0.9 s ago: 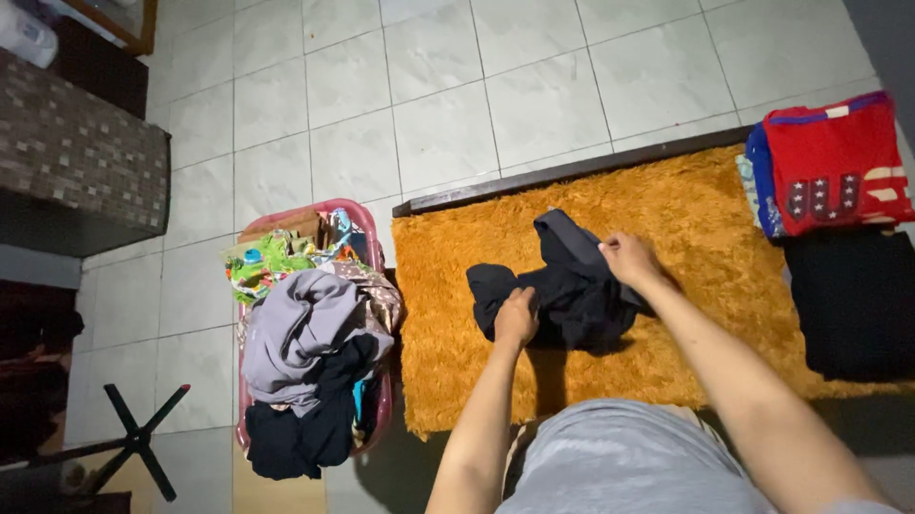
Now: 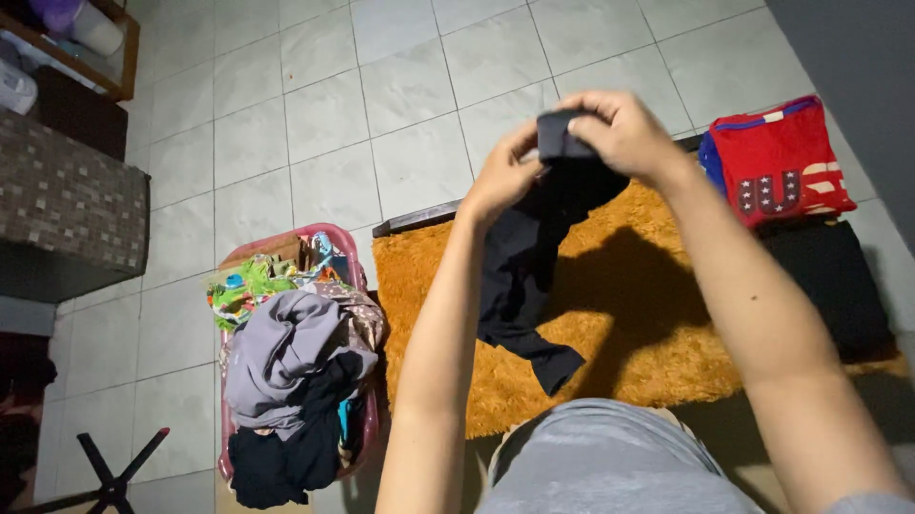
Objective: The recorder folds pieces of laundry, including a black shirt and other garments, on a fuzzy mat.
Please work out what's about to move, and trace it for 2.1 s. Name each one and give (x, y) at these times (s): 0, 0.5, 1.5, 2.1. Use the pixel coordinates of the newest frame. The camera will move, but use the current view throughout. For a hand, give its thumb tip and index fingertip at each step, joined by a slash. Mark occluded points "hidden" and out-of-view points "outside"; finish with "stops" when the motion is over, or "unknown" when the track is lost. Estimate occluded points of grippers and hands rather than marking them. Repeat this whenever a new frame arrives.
black pants: (532, 243) (542, 256) (553, 233) (624, 257)
left hand: (552, 153)/(557, 115) (523, 180)/(527, 183) (487, 167)/(482, 187) (556, 203)/(572, 186)
right hand: (572, 127)/(554, 118) (607, 214)/(585, 181) (673, 186)/(688, 184) (622, 153)/(618, 153)

